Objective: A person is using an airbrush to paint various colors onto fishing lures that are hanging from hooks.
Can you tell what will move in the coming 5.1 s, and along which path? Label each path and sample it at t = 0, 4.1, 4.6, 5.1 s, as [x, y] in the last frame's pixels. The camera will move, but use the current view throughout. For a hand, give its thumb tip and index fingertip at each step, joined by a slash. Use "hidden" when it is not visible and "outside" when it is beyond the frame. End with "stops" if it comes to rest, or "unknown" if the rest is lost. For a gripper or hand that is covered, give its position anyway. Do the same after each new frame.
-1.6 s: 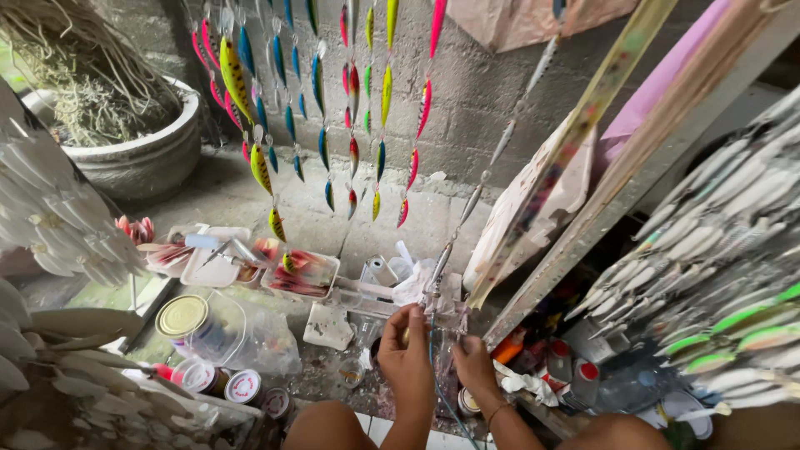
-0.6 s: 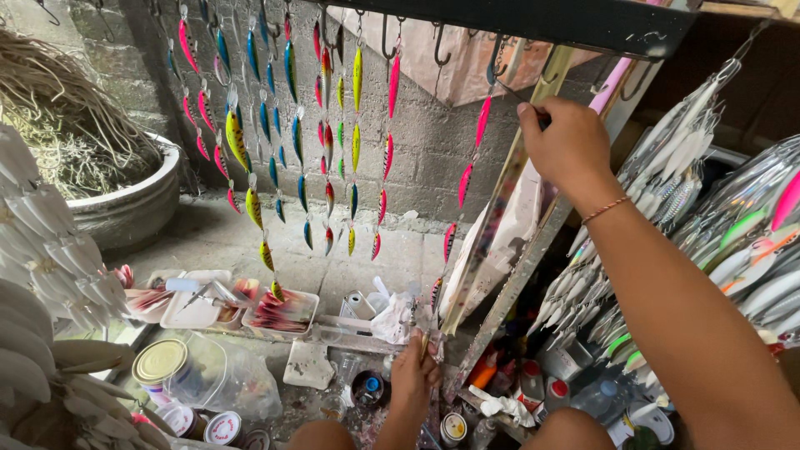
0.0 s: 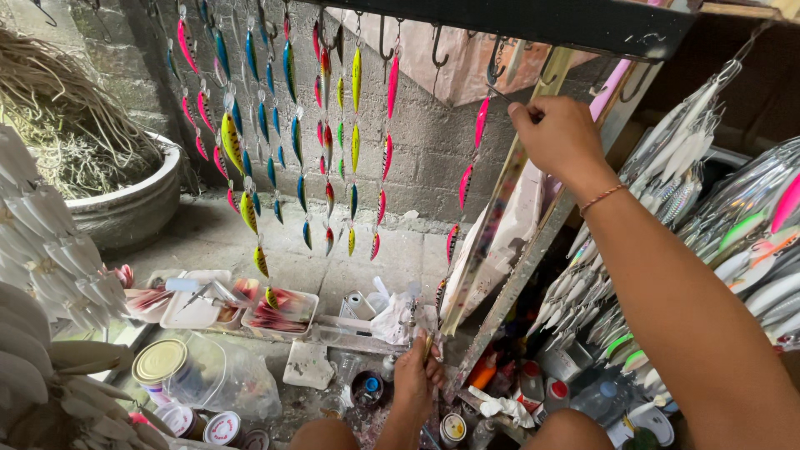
string of pink lures: [465, 186] [48, 25] outside outside
string of yellow-orange lures: [248, 210] [248, 210] [248, 210] [236, 195]
right hand: [513, 112]/[529, 150] [197, 30]/[216, 64] unknown

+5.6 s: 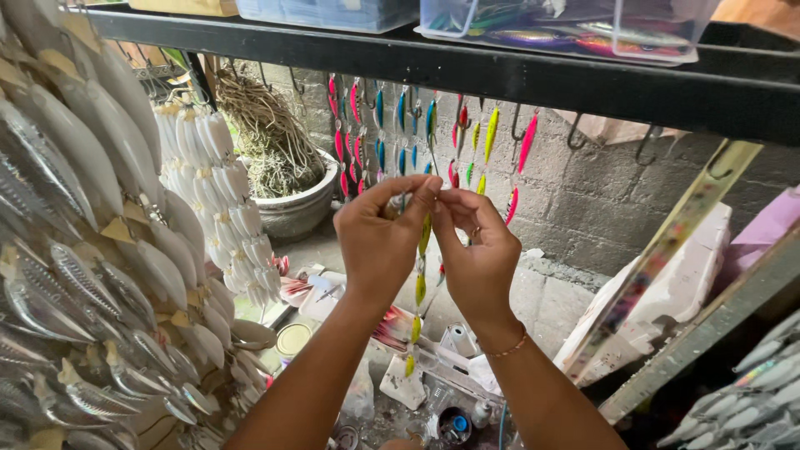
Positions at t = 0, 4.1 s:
string of yellow-orange lures: [420, 285] [607, 225]
right hand: [436, 215]/[446, 202] [562, 286]/[565, 283]

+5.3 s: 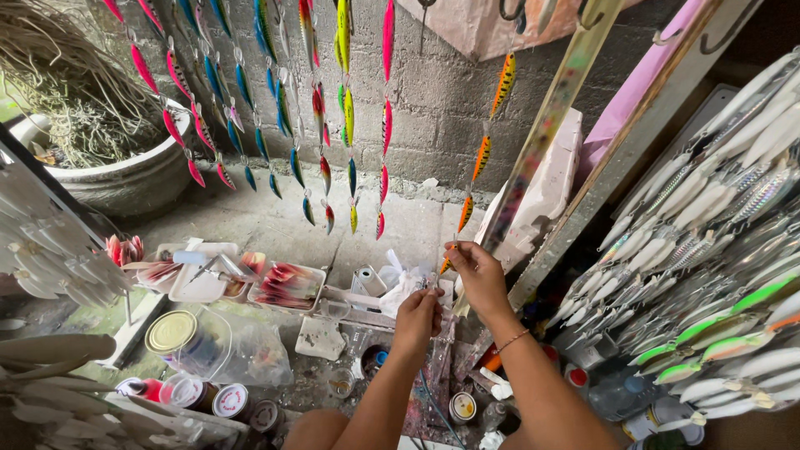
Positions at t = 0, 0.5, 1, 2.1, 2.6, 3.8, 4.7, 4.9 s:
string of yellow-orange lures: [475, 183] [476, 184] [442, 181] [475, 159] stops
airbrush with plastic cup: hidden hidden [419, 300] [475, 307] [471, 305] [453, 295] [449, 303] [450, 303]
small clear glass jar: [339, 384] [339, 384] [339, 384] [339, 384] [337, 373] [422, 274] [433, 274] [433, 274]
left hand: [435, 301]/[446, 302] [436, 302]/[448, 304] [396, 285]/[408, 292] [364, 390]/[313, 382] [355, 377]/[321, 369] [443, 291]/[446, 238] [441, 289]/[461, 246] [441, 288]/[461, 245]
right hand: [450, 255]/[448, 253] [453, 255]/[450, 251] [421, 309]/[416, 282] [459, 326]/[458, 322] [454, 317]/[452, 316] [459, 318]/[461, 314] [454, 318]/[458, 317] [453, 318]/[457, 319]

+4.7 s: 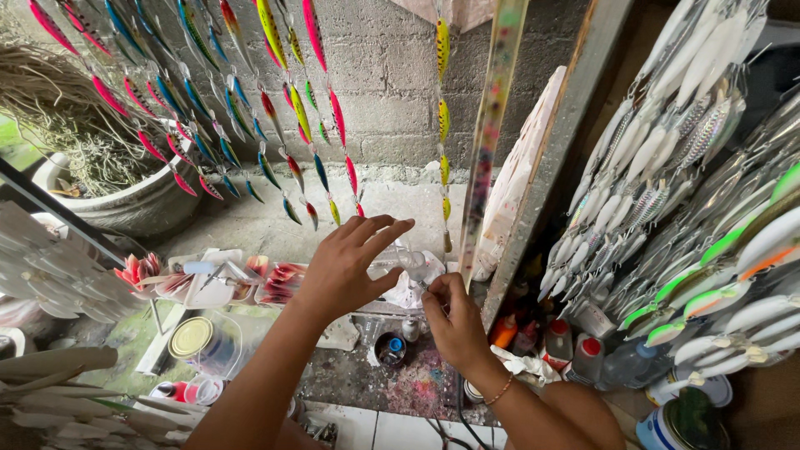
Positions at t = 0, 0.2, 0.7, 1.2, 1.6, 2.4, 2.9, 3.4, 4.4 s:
string of yellow-orange lures: [444, 144] [444, 144] [444, 144] [444, 144] [444, 144] [444, 144] [418, 153] [430, 171] [441, 170]
airbrush with plastic cup: [426, 288] [426, 288] [422, 287] [412, 300] [416, 292] [442, 274] [496, 234] [502, 81] [480, 82]
small clear glass jar: [390, 261] [390, 261] [380, 262] [347, 283] [341, 351] hidden hidden [339, 366] [339, 366]
left hand: [402, 275]/[413, 230] [402, 274]/[412, 229] [403, 282]/[394, 234] [376, 298]/[342, 263] [363, 361]/[338, 348] [377, 304]/[386, 306] [408, 263]/[432, 272] [423, 310]/[445, 314] [442, 311]/[440, 297]
right hand: [428, 302]/[433, 301] [427, 302]/[432, 303] [424, 303]/[430, 304] [421, 305]/[419, 304] [424, 303]/[414, 308] [436, 286]/[431, 291] [493, 259]/[501, 230] [495, 111]/[504, 67] [473, 105]/[494, 85]

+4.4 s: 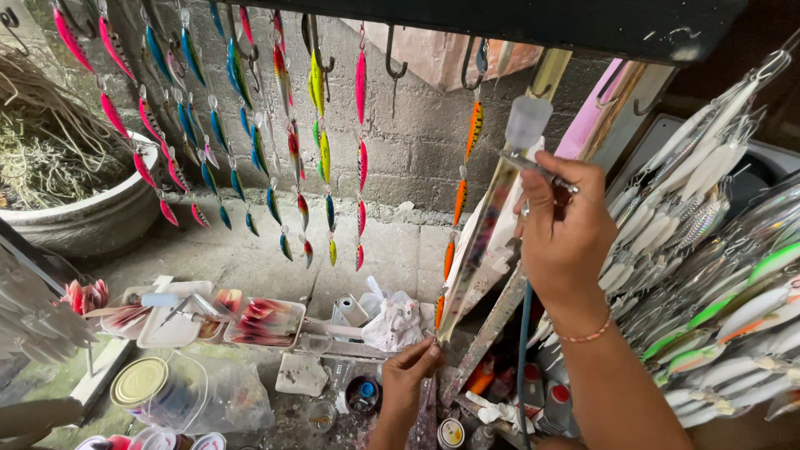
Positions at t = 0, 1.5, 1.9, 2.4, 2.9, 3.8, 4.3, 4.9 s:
airbrush with plastic cup: [538, 169] [548, 125] [526, 172] [528, 179] [541, 143] [526, 186] [537, 176] [547, 149]
right hand: [533, 188]/[546, 172] [546, 145]/[551, 127] [523, 192]/[535, 176] [526, 194]/[534, 178] [539, 159]/[549, 144] [524, 199]/[531, 182] [533, 190]/[545, 178] [544, 168]/[558, 156]

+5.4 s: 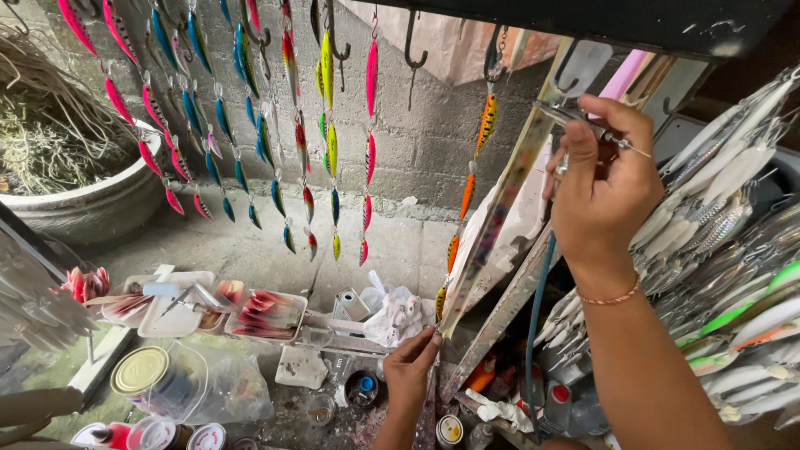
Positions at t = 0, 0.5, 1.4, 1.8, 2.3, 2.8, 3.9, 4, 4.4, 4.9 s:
airbrush with plastic cup: [582, 124] [573, 147] [547, 203] [534, 253] [531, 266] [541, 253] [549, 223] [537, 244] [554, 215] [536, 243]
left hand: [441, 346]/[433, 334] [438, 348]/[434, 334] [449, 350]/[441, 335] [449, 349]/[447, 334] [455, 350]/[450, 335] stops
right hand: [581, 137]/[587, 123] [569, 163]/[580, 150] [544, 221]/[557, 204] [531, 271]/[541, 258] [529, 280]/[536, 262] [539, 269]/[548, 256] [544, 239]/[550, 224] [537, 262]/[545, 250] [546, 234]/[555, 220] [531, 260]/[543, 248]

